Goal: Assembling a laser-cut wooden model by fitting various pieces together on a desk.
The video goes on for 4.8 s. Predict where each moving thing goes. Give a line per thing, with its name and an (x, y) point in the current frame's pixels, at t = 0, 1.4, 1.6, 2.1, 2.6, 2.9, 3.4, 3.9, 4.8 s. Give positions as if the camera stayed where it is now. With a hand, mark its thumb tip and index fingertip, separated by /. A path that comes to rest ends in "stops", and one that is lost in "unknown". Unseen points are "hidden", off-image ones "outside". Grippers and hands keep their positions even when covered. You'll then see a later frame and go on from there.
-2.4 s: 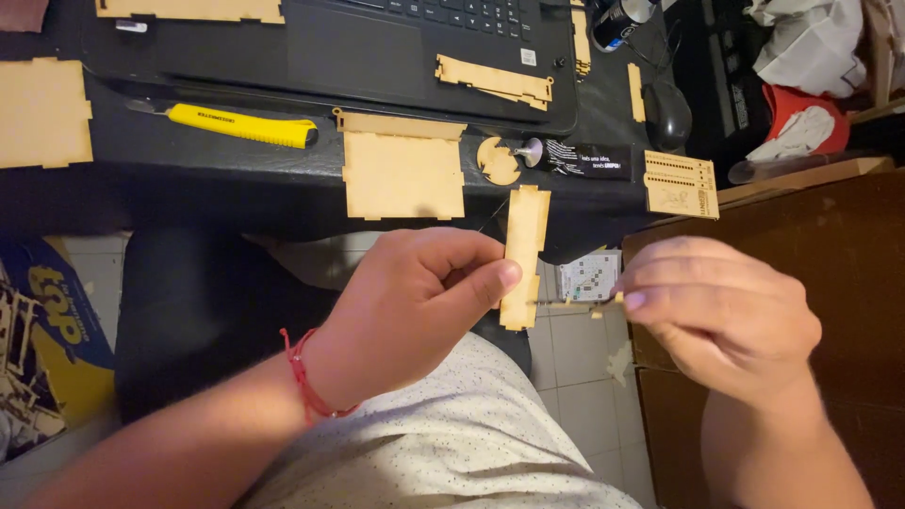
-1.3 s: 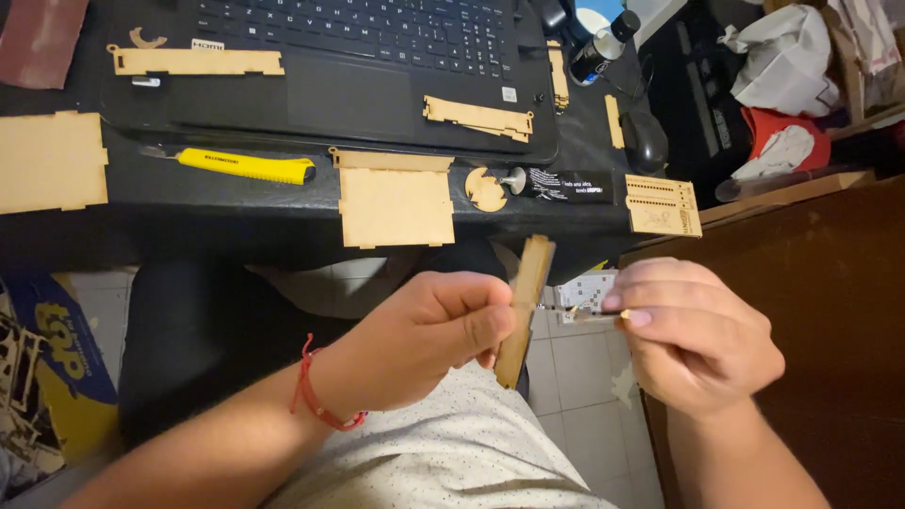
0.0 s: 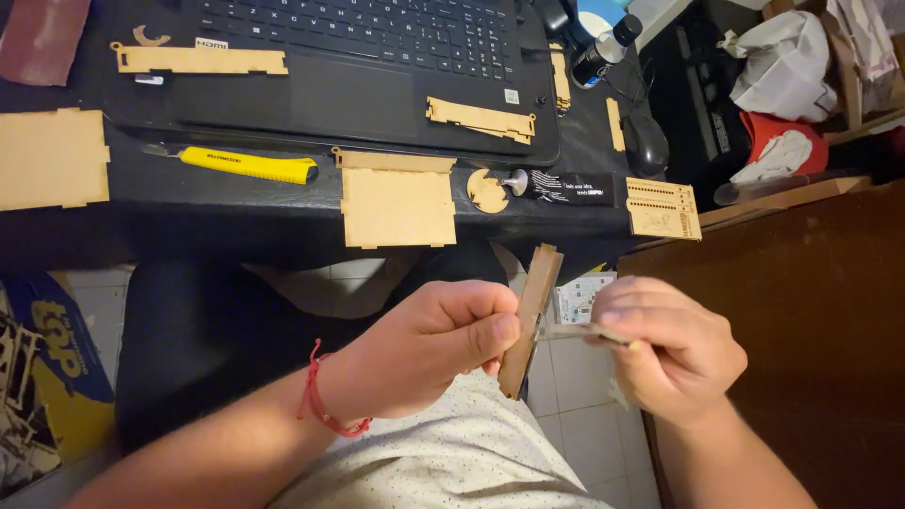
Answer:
T-shaped wooden scrap: (597, 335) (592, 344) (601, 355) (615, 312) (603, 328) (599, 335) (607, 329) (606, 323) (596, 331)
right hand: (611, 332)/(604, 321) (625, 353)/(635, 343) (620, 346)/(626, 328) (639, 328)/(635, 317) (628, 338)/(623, 337) (633, 338)/(628, 343) (637, 329)/(638, 337) (634, 320)/(638, 334) (628, 342)/(639, 339)

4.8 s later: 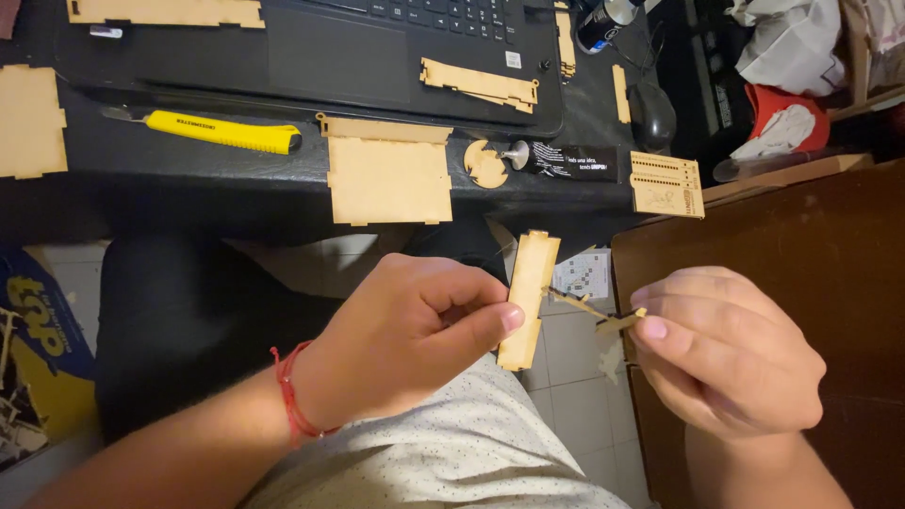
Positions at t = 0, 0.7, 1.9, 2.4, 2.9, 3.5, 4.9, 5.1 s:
short wooden side strip: (527, 301) (527, 307) hidden hidden (347, 135) (324, 179) (322, 172) (327, 166)
T-shaped wooden scrap: (601, 315) (628, 267) (601, 196) (488, 270) (602, 174) (583, 111) (587, 122) (587, 122)
right hand: (636, 326)/(649, 325) (666, 292)/(662, 302) (612, 227)/(595, 224) (531, 285)/(504, 276) (620, 195)/(626, 190) (606, 128)/(598, 131) (429, 202)/(425, 231) (427, 198)/(430, 236)

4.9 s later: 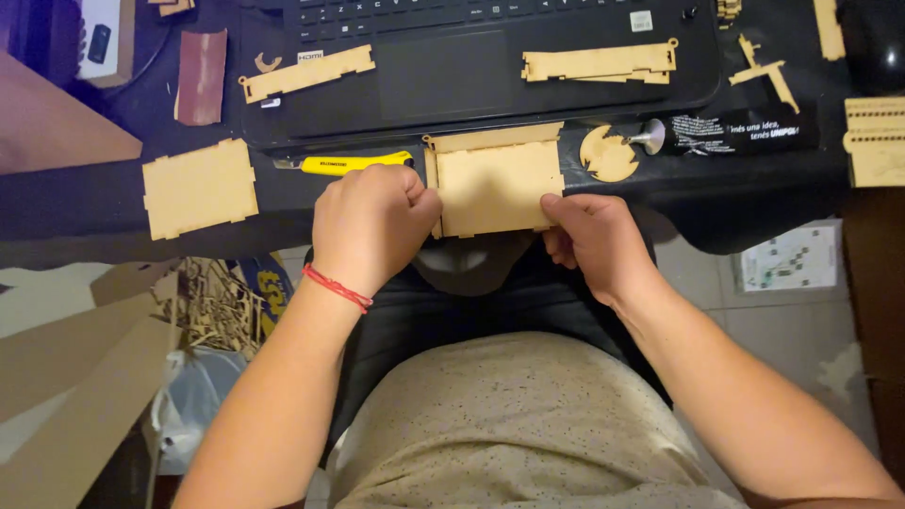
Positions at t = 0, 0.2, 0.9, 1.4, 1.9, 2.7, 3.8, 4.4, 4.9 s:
short wooden side strip: (433, 189) (437, 183) (441, 170) (443, 175) (446, 179) (446, 181) hidden (484, 376) (528, 414)
wooden base panel with attached wall: (499, 184) (504, 182) (511, 179) (514, 179) (518, 177) (513, 177) (512, 383) (465, 404) (470, 443)
left hand: (422, 195)/(410, 226) (429, 191)/(419, 223) (437, 182)/(426, 193) (442, 182)/(430, 204) (445, 183)/(438, 202) (441, 164)/(423, 206) (476, 365)/(448, 301) (466, 407)/(449, 293) (398, 503)/(392, 370)
right hand: (547, 201)/(544, 232) (543, 199)/(547, 239) (537, 202)/(548, 244) (568, 198)/(583, 230) (518, 216)/(500, 243) (516, 212)/(498, 236) (580, 410)/(553, 299) (556, 405)/(538, 345) (584, 428)/(552, 359)

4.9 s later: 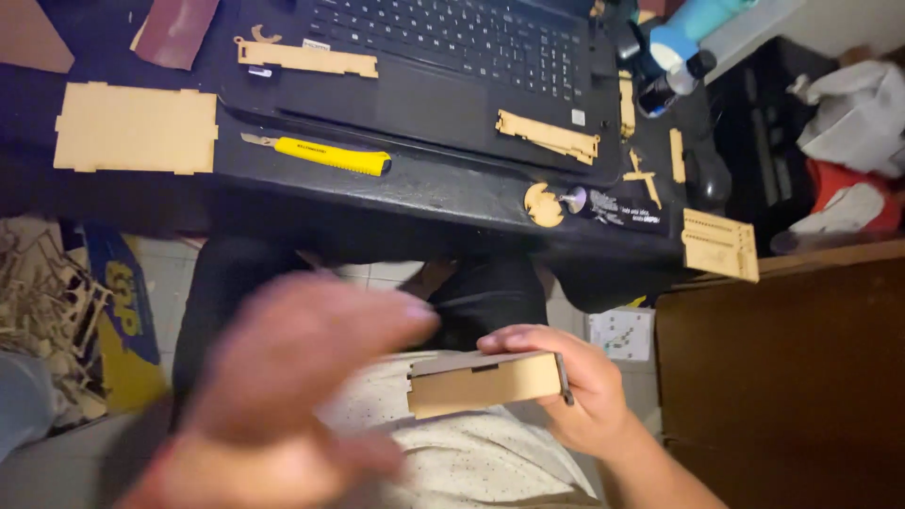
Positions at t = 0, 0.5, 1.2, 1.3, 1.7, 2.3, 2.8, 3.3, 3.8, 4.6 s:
short wooden side strip: (485, 386) (512, 387) (541, 448) (538, 442) (506, 386) (384, 216) (415, 202) (423, 197) (453, 303) (466, 388)
wooden base panel with attached wall: (488, 365) (520, 367) (477, 356) (474, 356) (457, 330) (444, 254) (468, 208) (475, 202) (501, 265) (501, 318)
left hand: (386, 443)/(400, 315) (501, 422)/(507, 402) (507, 444)/(510, 456) (503, 447)/(507, 458) (466, 436)/(483, 413) (369, 213)/(375, 218) (415, 238)/(397, 207) (423, 248)/(412, 204) (423, 286)/(437, 230) (432, 364)/(436, 317)
right hand: (538, 390)/(505, 343) (542, 395)/(530, 335) (562, 446)/(592, 431) (547, 428)/(585, 425) (523, 381)/(545, 366) (517, 304)/(505, 299) (495, 239)/(482, 252) (476, 227)/(448, 250) (507, 286)/(493, 285) (498, 332)/(468, 301)

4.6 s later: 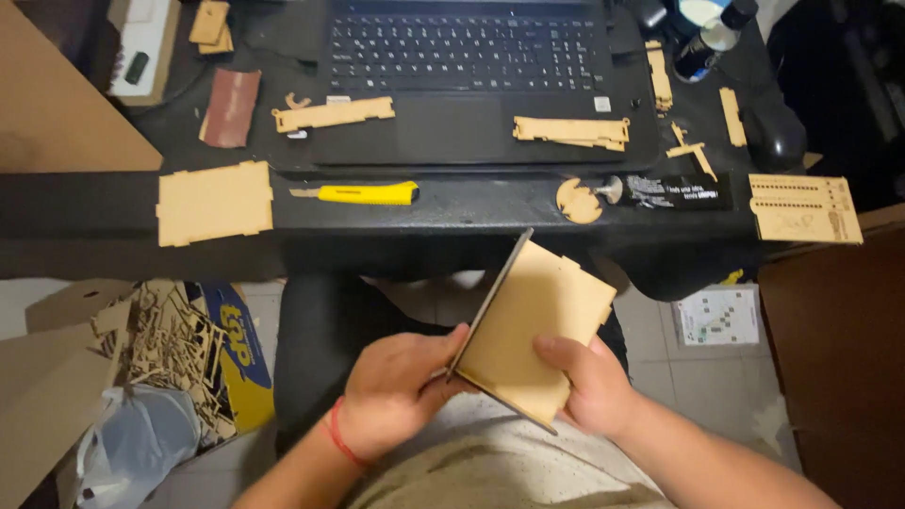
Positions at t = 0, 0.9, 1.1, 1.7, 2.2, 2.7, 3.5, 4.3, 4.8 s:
short wooden side strip: (506, 403) (502, 379) (482, 331) (447, 214) stops
wooden base panel with attached wall: (534, 331) (536, 312) (528, 272) (501, 215) stops
long wooden strip with ring and slot: (570, 129) (570, 129) (570, 129) (570, 129) (570, 129) (562, 132) (472, 393) (436, 355) (572, 317)
left hand: (476, 381)/(476, 334) (472, 323)/(478, 289) (467, 270)/(486, 250) (327, 324)/(345, 313) (386, 332)/(381, 344) (355, 348)/(351, 324) (446, 366)/(490, 313) (449, 324)/(468, 335) (539, 338)/(549, 334)
right hand: (542, 342)/(512, 313) (539, 325)/(521, 315) (522, 307)/(512, 307) (492, 221)/(470, 258) (513, 332)/(506, 340) (585, 148)/(583, 127) (500, 355)/(488, 347) (639, 209)/(637, 190) (701, 172)/(706, 181)

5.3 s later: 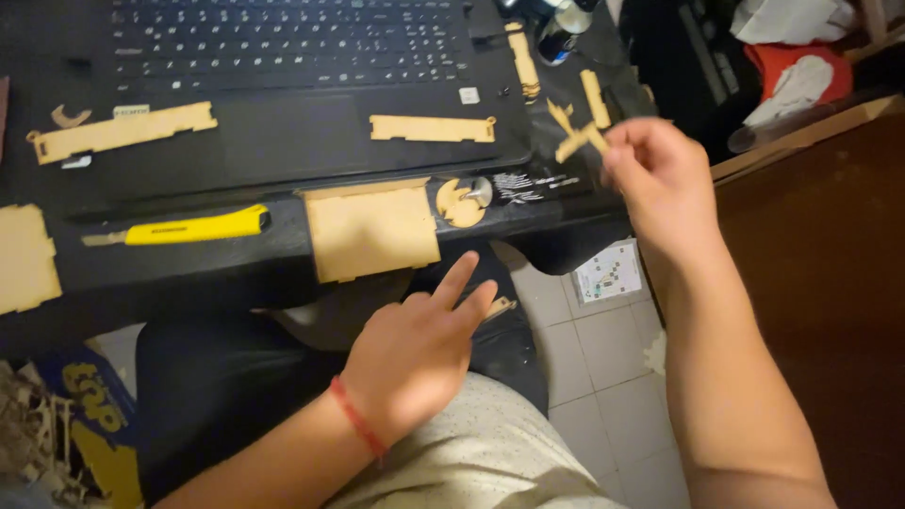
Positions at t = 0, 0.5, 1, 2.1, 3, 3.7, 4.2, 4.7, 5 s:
T-shaped wooden scrap: (577, 137) (493, 227) (487, 219) (612, 166) (539, 264) (540, 270) (543, 273) (555, 268) (539, 293)
long wooden strip with ring and slot: (496, 308) (495, 294) (493, 288) (420, 311) (440, 330) stops
left hand: (449, 336)/(486, 294) (466, 312)/(471, 297) (462, 302)/(467, 292) (431, 331)/(439, 347) (435, 347)/(462, 335) (440, 347)/(465, 337) (433, 350)/(460, 342) stops
right hand: (608, 154)/(602, 156) (522, 242)/(511, 232) (516, 234)/(503, 223) (679, 213)/(667, 201) (595, 281)/(587, 281) (593, 290)/(589, 288) (602, 284)/(593, 290) (618, 276)/(607, 286) (609, 297)/(593, 300)

